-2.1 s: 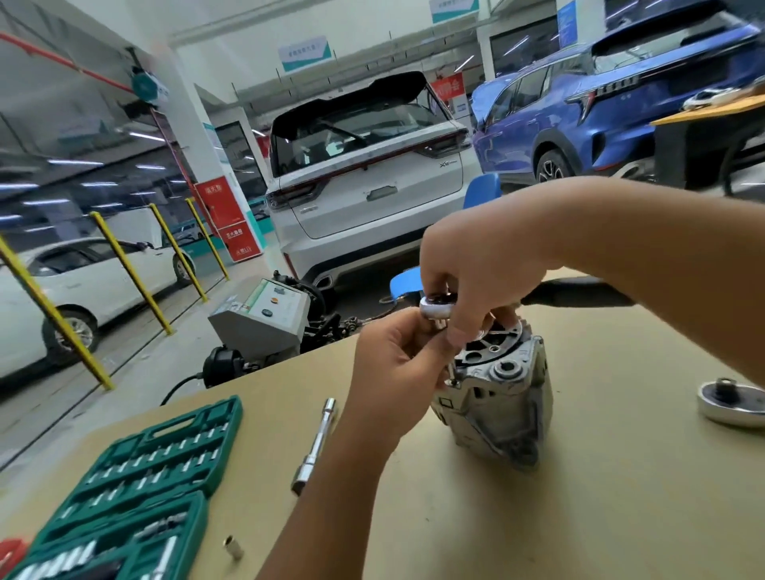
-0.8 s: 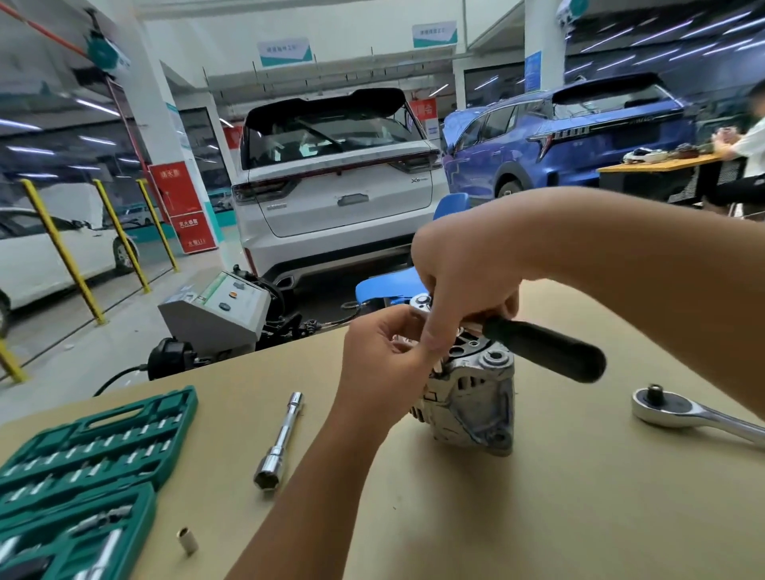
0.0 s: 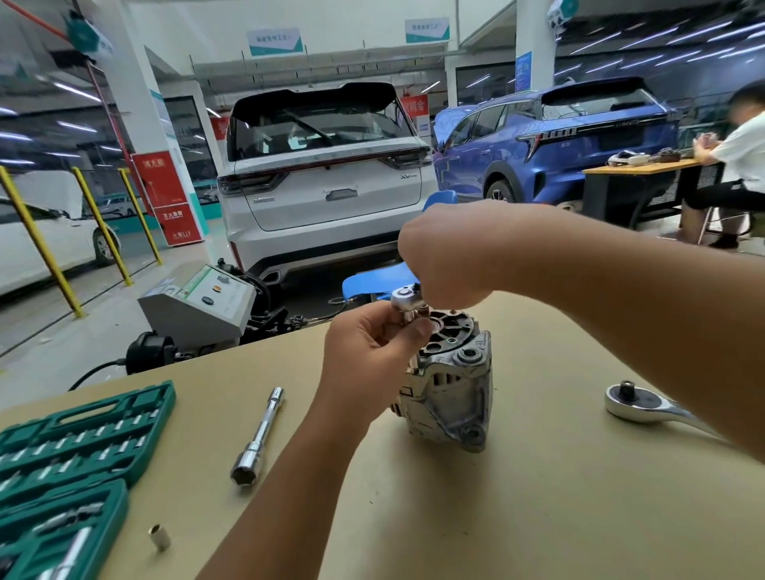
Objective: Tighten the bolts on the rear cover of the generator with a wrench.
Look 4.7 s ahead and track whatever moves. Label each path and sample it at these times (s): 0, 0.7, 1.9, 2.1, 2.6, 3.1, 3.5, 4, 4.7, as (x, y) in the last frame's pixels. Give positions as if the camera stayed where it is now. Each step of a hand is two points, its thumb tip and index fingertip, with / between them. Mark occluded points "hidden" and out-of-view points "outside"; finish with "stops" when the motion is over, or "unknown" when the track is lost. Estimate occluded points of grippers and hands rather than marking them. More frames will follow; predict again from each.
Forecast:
black-handled ratchet wrench: (410, 298) (404, 297) (414, 297) (473, 321) (401, 299) (477, 296) (404, 298) (449, 328) (456, 319)
left hand: (429, 320)/(433, 312) (424, 321)/(431, 315) (423, 324)/(427, 324) (428, 321)/(424, 329) (425, 322)/(421, 323) (419, 329)/(414, 320) (421, 330)/(419, 321) (416, 332)/(417, 327) (419, 329)/(413, 327)
right hand: (431, 284)/(441, 286) (428, 297)/(440, 298) (431, 302)/(440, 291) (435, 337)/(445, 315) (420, 300)/(432, 291) (432, 309)/(439, 291) (430, 288)/(434, 279) (415, 321)/(427, 307) (425, 324)/(437, 307)

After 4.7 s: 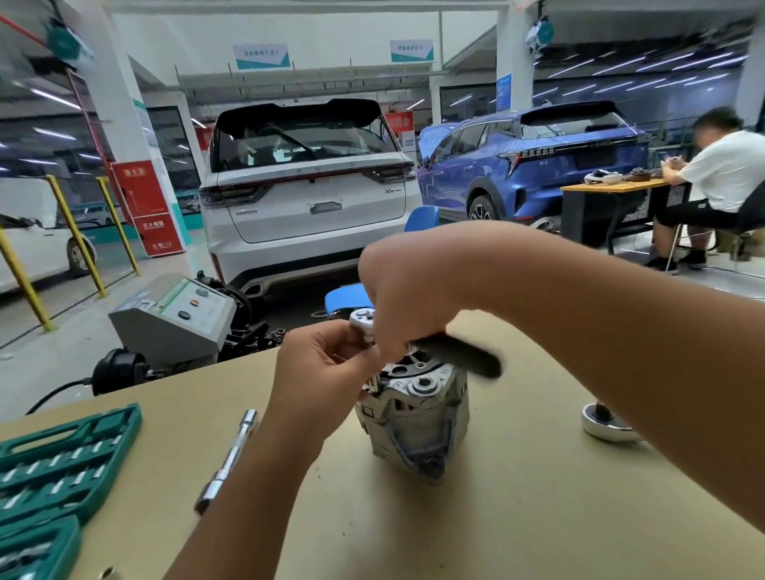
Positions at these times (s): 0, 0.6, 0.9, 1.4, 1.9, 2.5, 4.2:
black-handled ratchet wrench: (430, 342) (369, 326) (390, 265) (432, 298) (418, 319) (394, 322) (368, 325)
silver generator (alternator): (414, 409) (414, 409) (422, 398) (435, 397) (432, 402) (424, 404) (424, 404)
left hand: (393, 351)/(387, 350) (388, 360)/(390, 356) (405, 391)/(401, 383) (426, 384)/(420, 377) (426, 371)/(418, 367) (399, 354)/(404, 354) (391, 351)/(396, 354)
right hand: (398, 348)/(410, 331) (387, 339)/(401, 327) (394, 287)/(409, 283) (438, 323)/(449, 318) (430, 339)/(441, 336) (415, 330)/(421, 329) (388, 314)/(399, 315)

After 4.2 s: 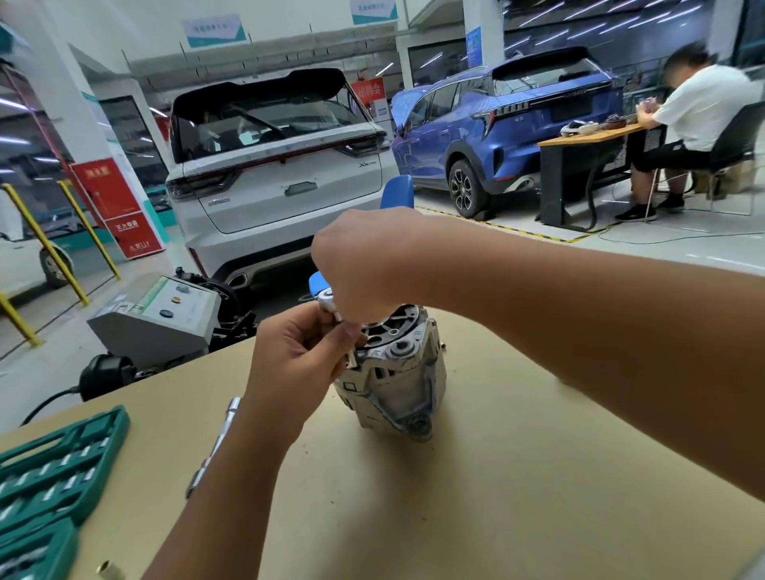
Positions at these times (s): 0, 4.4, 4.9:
black-handled ratchet wrench: (327, 300) (391, 306) (325, 301)

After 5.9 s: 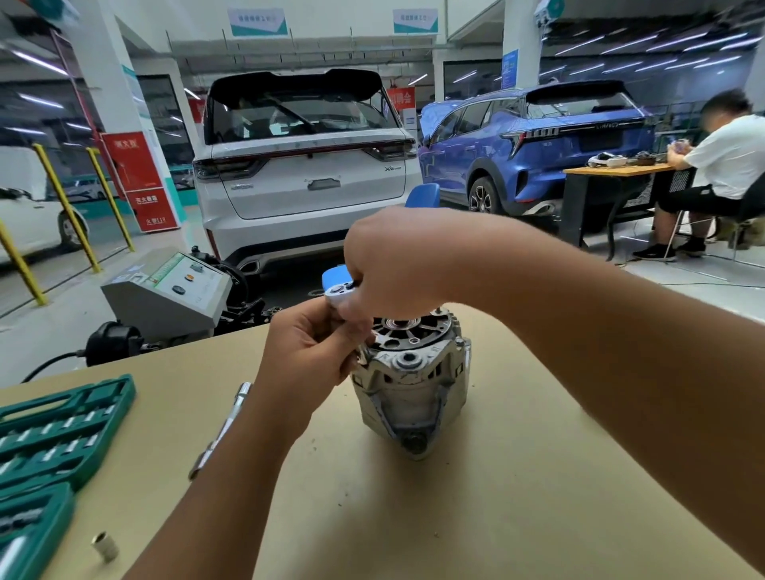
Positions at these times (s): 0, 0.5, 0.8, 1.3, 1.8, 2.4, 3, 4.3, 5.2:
black-handled ratchet wrench: (341, 294) (372, 296) (381, 297) (372, 299) (388, 221) (388, 243) (392, 273) (370, 291) (372, 294)
silver generator (alternator): (411, 383) (411, 383) (411, 383) (411, 383) (408, 378) (407, 370) (411, 369) (420, 369) (420, 369)
left hand: (364, 316)/(372, 319) (384, 323)/(394, 328) (388, 323)/(398, 326) (381, 322)/(388, 318) (373, 332)/(372, 337) (358, 384)/(371, 330) (355, 366)/(364, 326) (376, 327)/(381, 330) (398, 326)/(390, 331)
right hand: (357, 286)/(383, 298) (399, 279)/(375, 292) (405, 293)/(377, 284) (382, 315)/(392, 301) (388, 243)/(406, 251) (376, 256)/(412, 272) (392, 289)/(397, 297) (384, 296)/(376, 304) (360, 293)/(348, 294)

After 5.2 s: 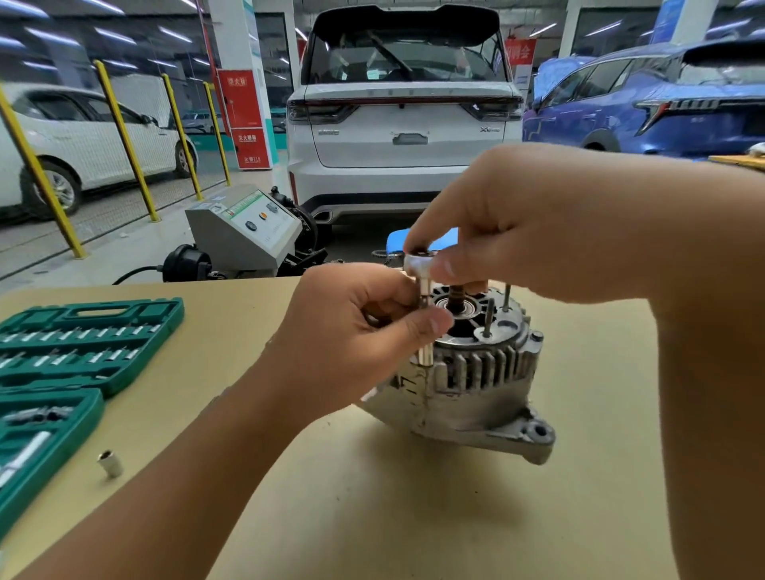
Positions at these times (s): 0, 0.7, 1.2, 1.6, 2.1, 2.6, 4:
black-handled ratchet wrench: (422, 265) (457, 269) (478, 266) (467, 263) (451, 263) (459, 265) (465, 270)
left hand: (448, 315)/(437, 318) (464, 314)/(462, 318) (491, 323)/(480, 320) (474, 323)/(465, 321) (456, 324)/(452, 326) (462, 325)/(466, 322) (459, 329)/(467, 330)
right hand: (404, 261)/(389, 260) (466, 272)/(422, 264) (479, 296)/(461, 261) (470, 296)/(461, 272) (471, 279)/(424, 257) (477, 282)/(457, 271) (485, 287)/(477, 274)

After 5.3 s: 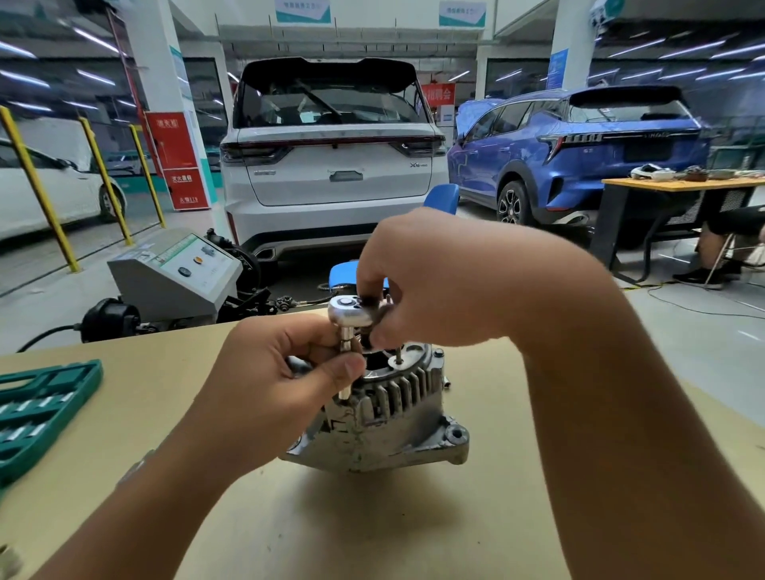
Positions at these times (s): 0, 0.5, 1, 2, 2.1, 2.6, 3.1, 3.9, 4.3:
black-handled ratchet wrench: (356, 311) (360, 317) (424, 238) (373, 313) (366, 311) (349, 320) (349, 313) (307, 300) (300, 272)
silver generator (alternator): (382, 407) (382, 407) (369, 398) (362, 397) (363, 397) (364, 404) stops
left hand: (361, 363)/(372, 348) (359, 366)/(365, 357) (343, 380)/(340, 374) (343, 368)/(331, 325) (340, 367)/(330, 325) (383, 385)/(367, 377) (361, 365)/(363, 361) (319, 348)/(326, 337) (290, 304)/(300, 332)
right hand: (371, 327)/(366, 319) (367, 341)/(353, 318) (416, 266)/(415, 246) (368, 343)/(342, 311) (360, 342)/(333, 308) (347, 357)/(360, 340) (365, 332)/(344, 321) (292, 313)/(346, 321) (265, 283)/(310, 304)

